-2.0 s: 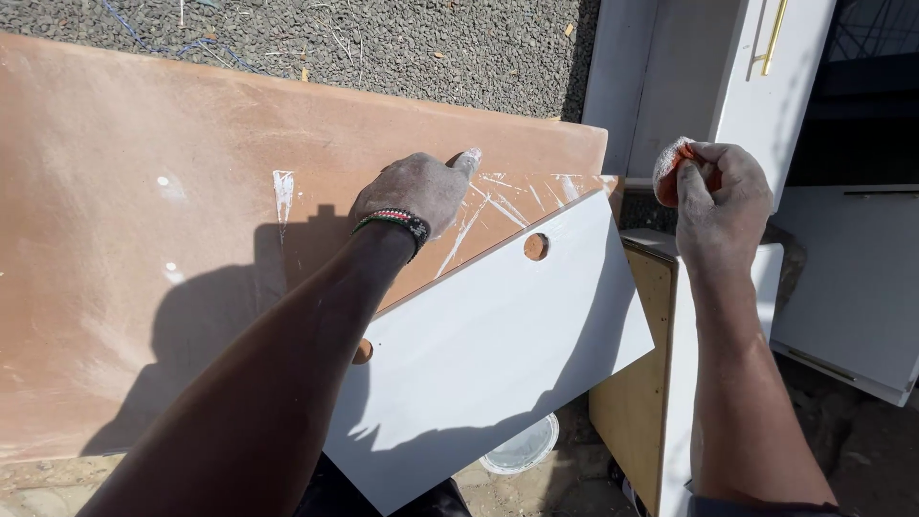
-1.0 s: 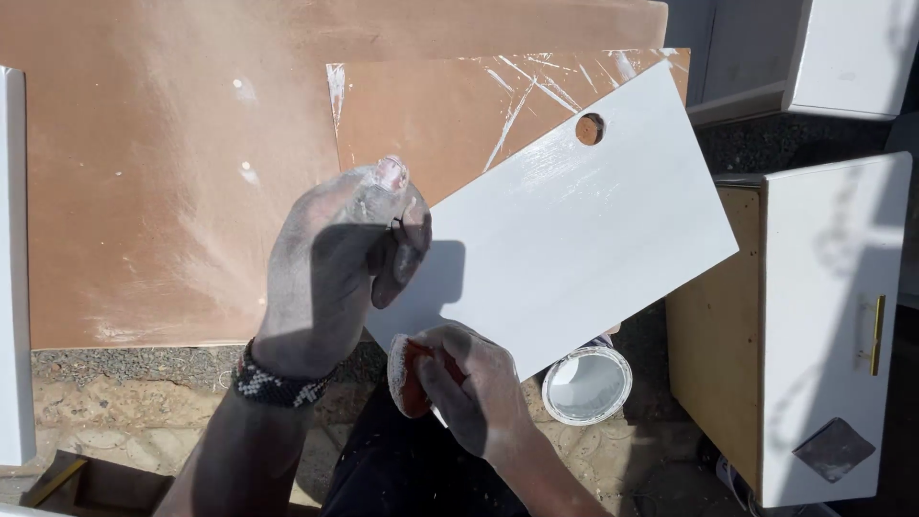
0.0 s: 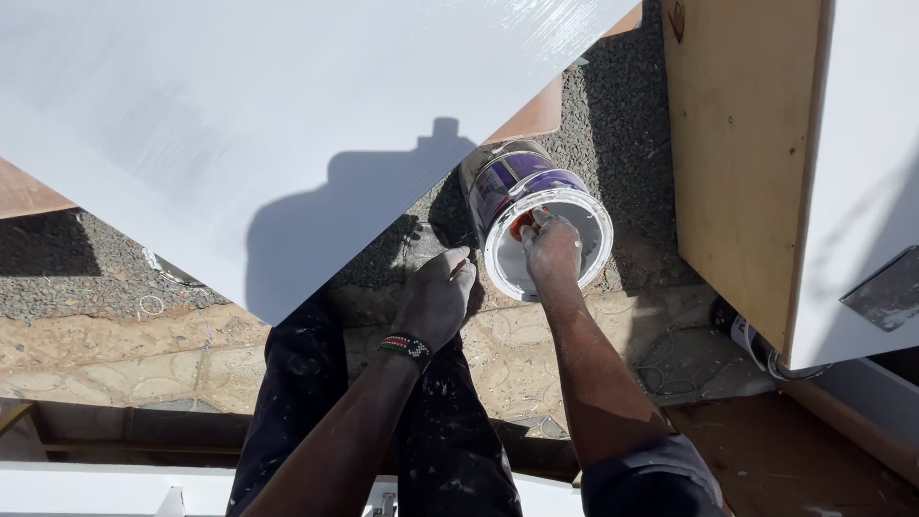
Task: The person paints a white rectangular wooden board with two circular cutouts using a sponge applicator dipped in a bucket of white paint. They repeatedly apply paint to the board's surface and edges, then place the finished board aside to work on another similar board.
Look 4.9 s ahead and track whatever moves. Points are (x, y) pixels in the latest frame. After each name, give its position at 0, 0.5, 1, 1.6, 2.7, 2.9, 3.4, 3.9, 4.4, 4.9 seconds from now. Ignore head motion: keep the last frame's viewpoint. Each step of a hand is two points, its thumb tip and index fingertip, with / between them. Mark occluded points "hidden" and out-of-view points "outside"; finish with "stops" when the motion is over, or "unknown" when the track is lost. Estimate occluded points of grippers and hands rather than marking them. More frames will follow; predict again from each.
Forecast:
orange sponge paint applicator: (527, 225) (525, 257) (566, 278) (371, 189) (78, 346) (393, 29) outside (394, 347) (523, 229) (522, 253)
left hand: (469, 262)/(469, 247) (471, 264)/(482, 243) (488, 357)/(503, 361) outside/(132, 257) (3, 237)/(201, 220) (38, 236)/(186, 223) outside/(176, 219) (301, 292)/(344, 296) (449, 276)/(453, 265) (470, 257)/(471, 247)
right hand: (526, 230)/(534, 214) (534, 257)/(529, 244) (532, 311)/(549, 260) (370, 186)/(381, 164) (92, 381)/(57, 360) (408, 16)/outside outside (406, 327)/(397, 338) (521, 232)/(530, 215) (531, 252)/(526, 245)

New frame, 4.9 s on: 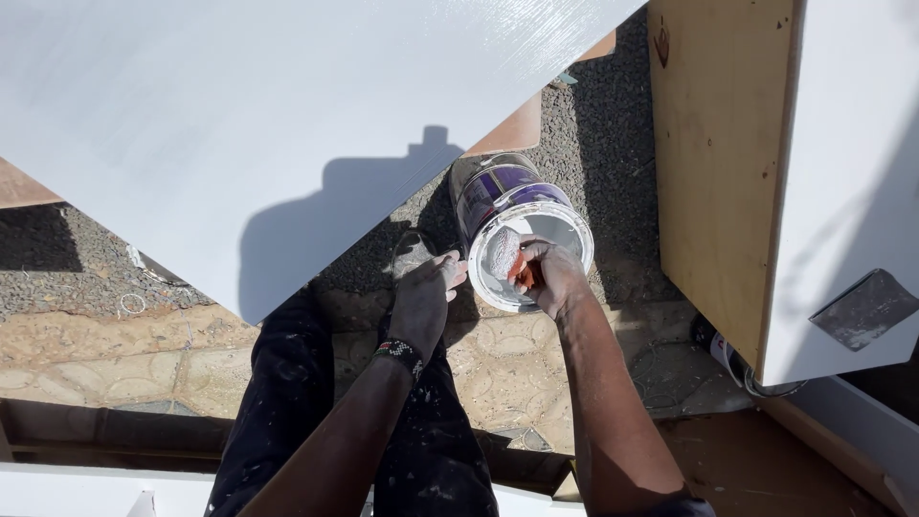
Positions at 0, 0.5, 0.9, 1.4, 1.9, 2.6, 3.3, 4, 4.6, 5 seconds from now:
orange sponge paint applicator: (511, 260) (531, 275) (336, 183) (89, 126) outside outside outside (203, 91) (513, 248) (505, 233)
left hand: (459, 261)/(460, 251) (471, 272)/(470, 260) outside outside outside outside outside outside (450, 306)/(452, 296) (439, 283)/(438, 266)
right hand: (520, 259)/(515, 252) (525, 283)/(539, 279) (367, 157)/(327, 157) (67, 144)/(111, 131) outside outside outside (231, 58)/(205, 68) (512, 254)/(522, 238) (506, 237)/(510, 222)

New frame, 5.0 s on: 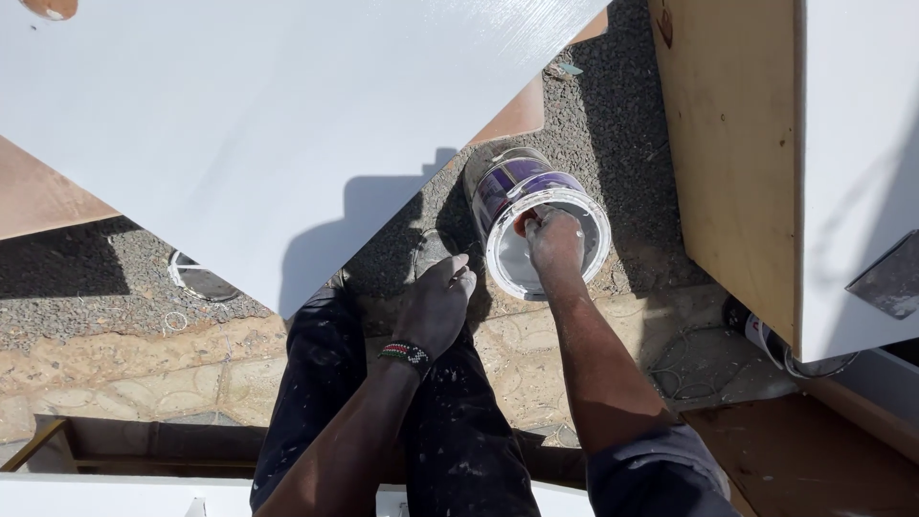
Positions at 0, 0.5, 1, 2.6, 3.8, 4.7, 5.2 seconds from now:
orange sponge paint applicator: (528, 223) (526, 255) (533, 251) (292, 253) outside outside (81, 400)
left hand: (470, 272)/(467, 257) (486, 270)/(486, 240) (483, 269)/(479, 237) (405, 253)/(406, 205) (353, 249)/(397, 205) (385, 258)/(408, 215) (367, 256)/(396, 224)
right hand: (530, 226)/(532, 212) (529, 255)/(526, 239) (548, 275)/(535, 257) (350, 220)/(338, 200) outside outside (99, 378)/(102, 358)

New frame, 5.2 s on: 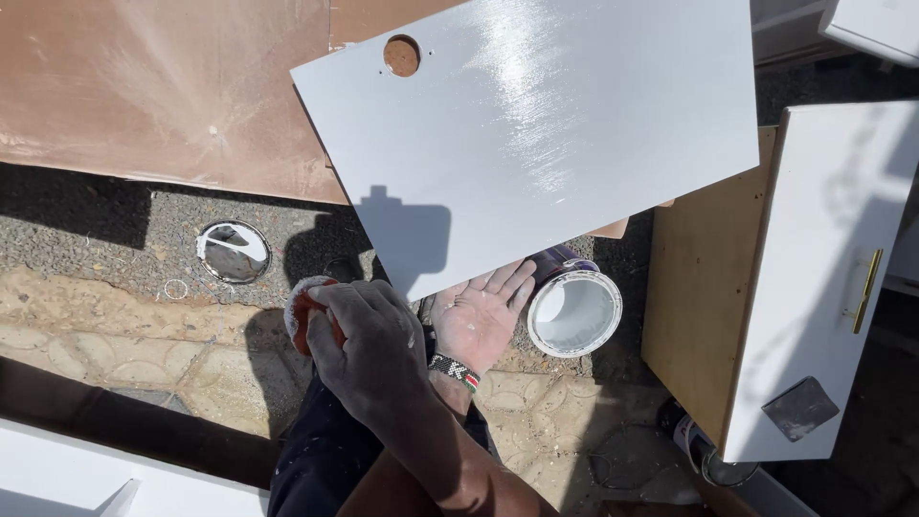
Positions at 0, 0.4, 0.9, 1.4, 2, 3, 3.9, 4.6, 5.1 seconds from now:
orange sponge paint applicator: (310, 314) (568, 316) (552, 289) (551, 310) (617, 305) (559, 152) (694, 86) (415, 312) (554, 290)
left hand: (459, 275)/(495, 259) (505, 303)/(516, 296) (513, 312)/(516, 306) (515, 296)/(517, 290) (533, 304)/(529, 289) (509, 11)/outside outside (470, 97)/(501, 101) (529, 301)/(529, 287)
right hand: (332, 303)/(328, 289) (569, 319)/(580, 311) (553, 294)/(560, 281) (559, 310)/(554, 308) (609, 295)/(609, 296) (562, 161)/(561, 154) (697, 83)/(693, 72) (423, 301)/(419, 289) (553, 291)/(561, 282)

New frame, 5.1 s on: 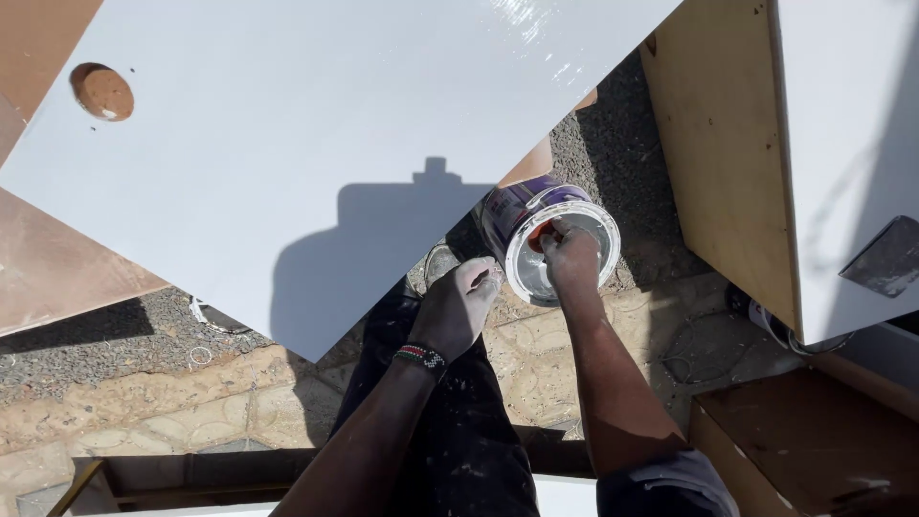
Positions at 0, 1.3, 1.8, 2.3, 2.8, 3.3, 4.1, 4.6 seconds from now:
orange sponge paint applicator: (543, 236) (553, 263) (620, 249) (352, 30) (271, 176) (157, 261) (103, 226) hidden
left hand: (493, 282)/(492, 262) (505, 260)/(499, 243) (514, 303)/(533, 285) outside outside outside outside outside
right hand: (541, 238)/(549, 223) (558, 281)/(549, 265) (591, 274)/(583, 229) (338, 20)/outside (287, 172)/(278, 164) (195, 250)/(188, 254) (122, 229)/(110, 223) (52, 252)/(28, 260)

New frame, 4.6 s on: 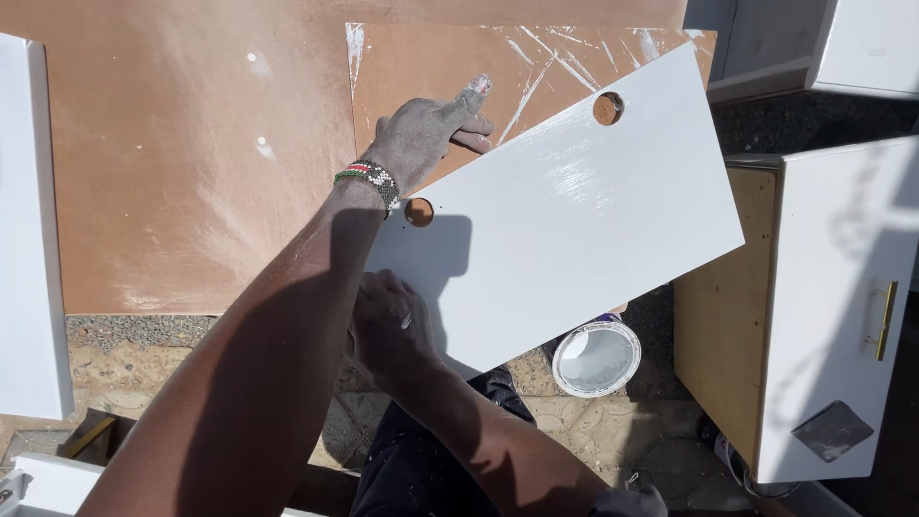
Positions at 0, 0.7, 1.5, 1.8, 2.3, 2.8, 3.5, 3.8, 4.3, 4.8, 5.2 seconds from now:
orange sponge paint applicator: hidden hidden (581, 348) (579, 339) (581, 358) (580, 370) (707, 359) (614, 214) (441, 232) (421, 248) (642, 127)
left hand: (488, 84)/(497, 139) (471, 82)/(491, 135) (556, 392)/(552, 381) (551, 379)/(545, 369) (554, 359)/(549, 346) (557, 354)/(549, 341) (619, 378)/(620, 387) (455, 122)/(464, 157) (484, 68)/(491, 92) (508, 74)/(517, 105) (516, 27)/(520, 101)
right hand: (377, 295)/(373, 299) (376, 271)/(379, 263) (579, 351)/(587, 341) (576, 339)/(580, 338) (588, 353)/(584, 354) (588, 363)/(591, 362) (693, 384)/(699, 348) (637, 211)/(619, 207) (461, 237)/(463, 228) (451, 238)/(451, 231) (635, 131)/(638, 123)

